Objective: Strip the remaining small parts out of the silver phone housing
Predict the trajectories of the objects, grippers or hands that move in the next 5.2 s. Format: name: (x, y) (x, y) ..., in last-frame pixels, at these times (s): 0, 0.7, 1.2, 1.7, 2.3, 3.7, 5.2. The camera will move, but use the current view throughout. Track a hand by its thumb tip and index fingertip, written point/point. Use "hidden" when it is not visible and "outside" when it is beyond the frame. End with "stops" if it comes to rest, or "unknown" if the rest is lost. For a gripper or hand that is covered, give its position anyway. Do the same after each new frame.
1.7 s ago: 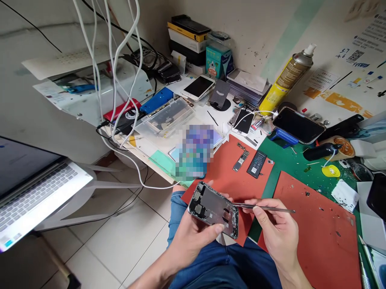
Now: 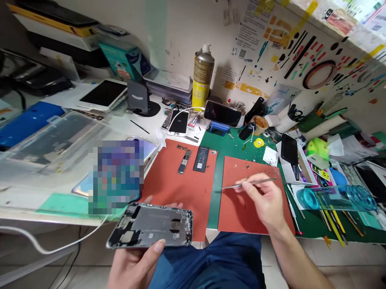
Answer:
silver phone housing: (152, 226) (153, 225) (167, 223) (172, 225) (173, 223) (174, 225) (164, 227)
metal tweezers: (247, 184) (253, 173) (208, 213) (201, 209) (206, 210) (207, 208) (243, 171)
left hand: (163, 237)/(152, 205) (162, 237)/(152, 203) (160, 241)/(161, 204) (162, 247)/(164, 204) (162, 246)/(161, 204) (161, 249)/(164, 210) (163, 241)/(169, 217)
right hand: (242, 182)/(243, 184) (247, 170)/(249, 171) (208, 214)/(205, 212) (200, 208)/(198, 208) (202, 211)/(200, 209) (204, 209)/(203, 208) (241, 169)/(242, 170)

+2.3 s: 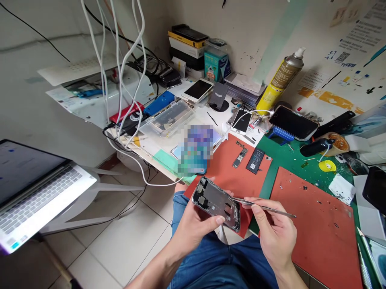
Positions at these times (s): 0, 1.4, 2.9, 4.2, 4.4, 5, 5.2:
silver phone housing: (217, 204) (217, 206) (211, 202) (240, 218) (247, 222) (264, 237) (254, 233)
metal tweezers: (264, 208) (265, 207) (310, 188) outside (377, 262) outside outside
left hand: (222, 217)/(219, 184) (223, 219)/(221, 189) (218, 213)/(220, 197) unknown
right hand: (255, 207)/(252, 204) (256, 206)/(255, 204) (308, 186)/(306, 187) outside/(383, 284) outside/(372, 284) (289, 277)/(310, 231) (279, 259)/(286, 219)

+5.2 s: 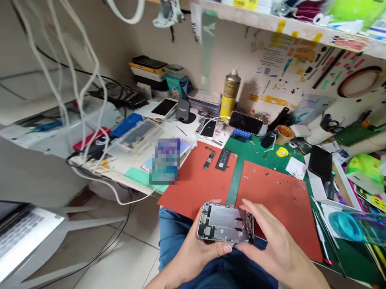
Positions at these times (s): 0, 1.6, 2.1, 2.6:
silver phone housing: (226, 224) (207, 196) stops
black phone screen assembly: (320, 163) (320, 163) (318, 157) (307, 154)
left hand: (228, 250)/(222, 209) (157, 224)/(161, 235) (187, 226)/(188, 220) (224, 232)/(240, 223)

